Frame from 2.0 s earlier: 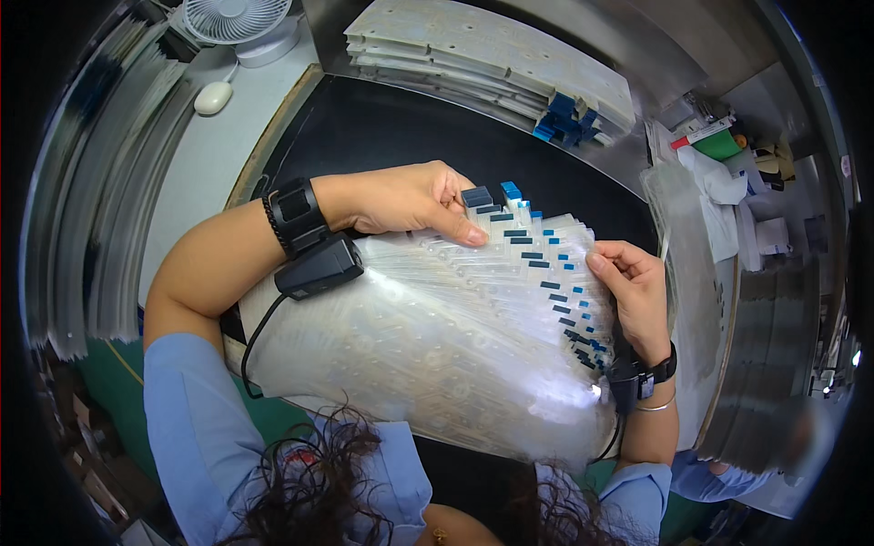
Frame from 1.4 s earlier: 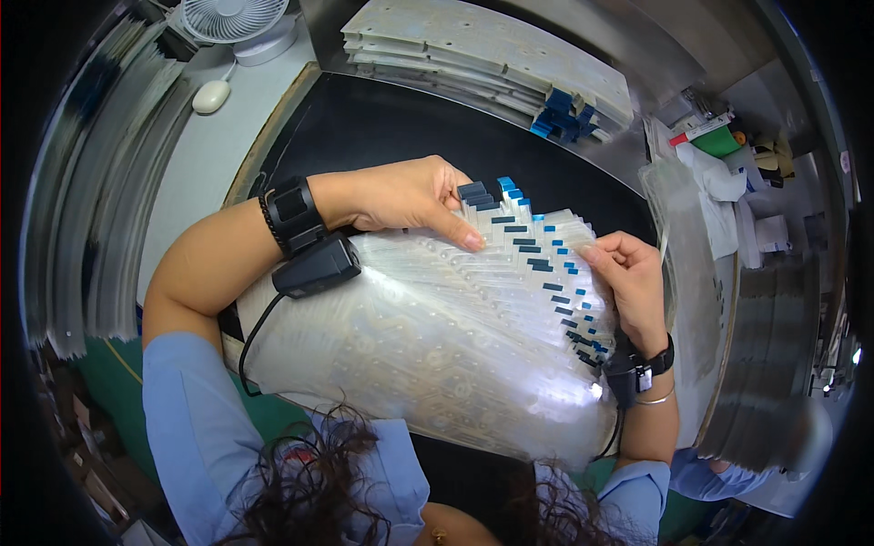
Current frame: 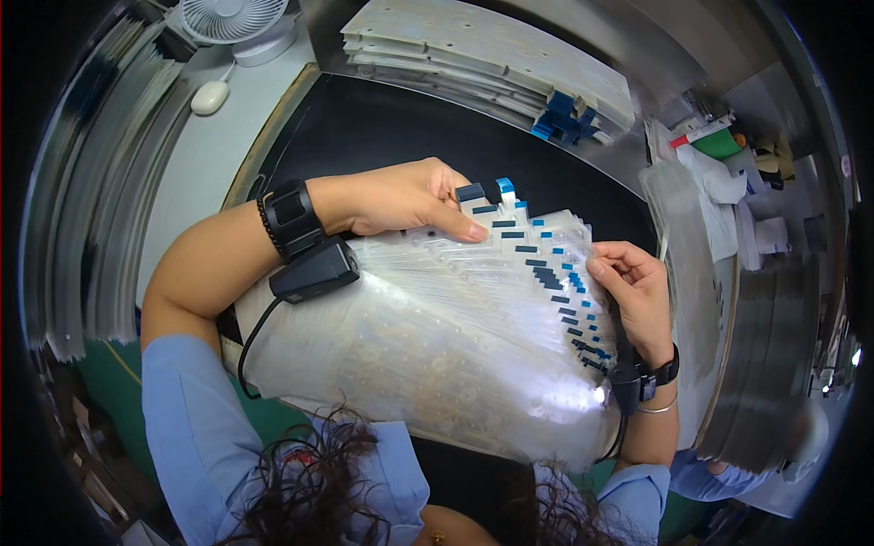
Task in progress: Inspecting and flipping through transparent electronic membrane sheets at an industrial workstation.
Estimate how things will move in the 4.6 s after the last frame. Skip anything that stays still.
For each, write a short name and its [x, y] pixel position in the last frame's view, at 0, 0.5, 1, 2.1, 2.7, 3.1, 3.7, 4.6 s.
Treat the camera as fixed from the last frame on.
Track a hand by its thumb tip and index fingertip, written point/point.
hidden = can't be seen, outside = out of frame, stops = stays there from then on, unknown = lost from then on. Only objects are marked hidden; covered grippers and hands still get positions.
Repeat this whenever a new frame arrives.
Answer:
right hand: [592, 257]/[587, 252] [589, 248]/[583, 249] [589, 253]/[587, 239] [581, 239]/[579, 242] [586, 251]/[582, 252] [587, 250]/[584, 253] [600, 281]/[606, 278] [591, 254]/[588, 255]

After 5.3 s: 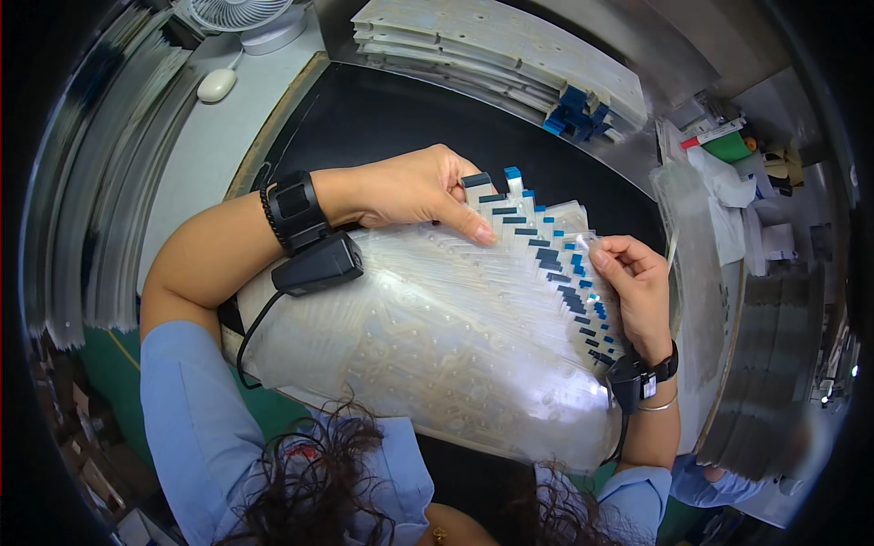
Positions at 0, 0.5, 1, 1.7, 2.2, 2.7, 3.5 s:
stack of translucent membrane sheets with blue tabs: [437, 328] [437, 330] [433, 326] [436, 328] [435, 326] [434, 330] [527, 273]
left hand: [487, 241]/[495, 222] [486, 236]/[490, 225] [485, 237]/[488, 224] [479, 240]/[491, 223] [479, 236]/[493, 220] [477, 238]/[491, 221] [389, 320]/[423, 249]
right hand: [597, 252]/[592, 247] [589, 231]/[590, 238] [598, 228]/[595, 229] [597, 226]/[594, 228] [592, 221]/[589, 220] [590, 224]/[586, 219] [677, 209]/[657, 202]

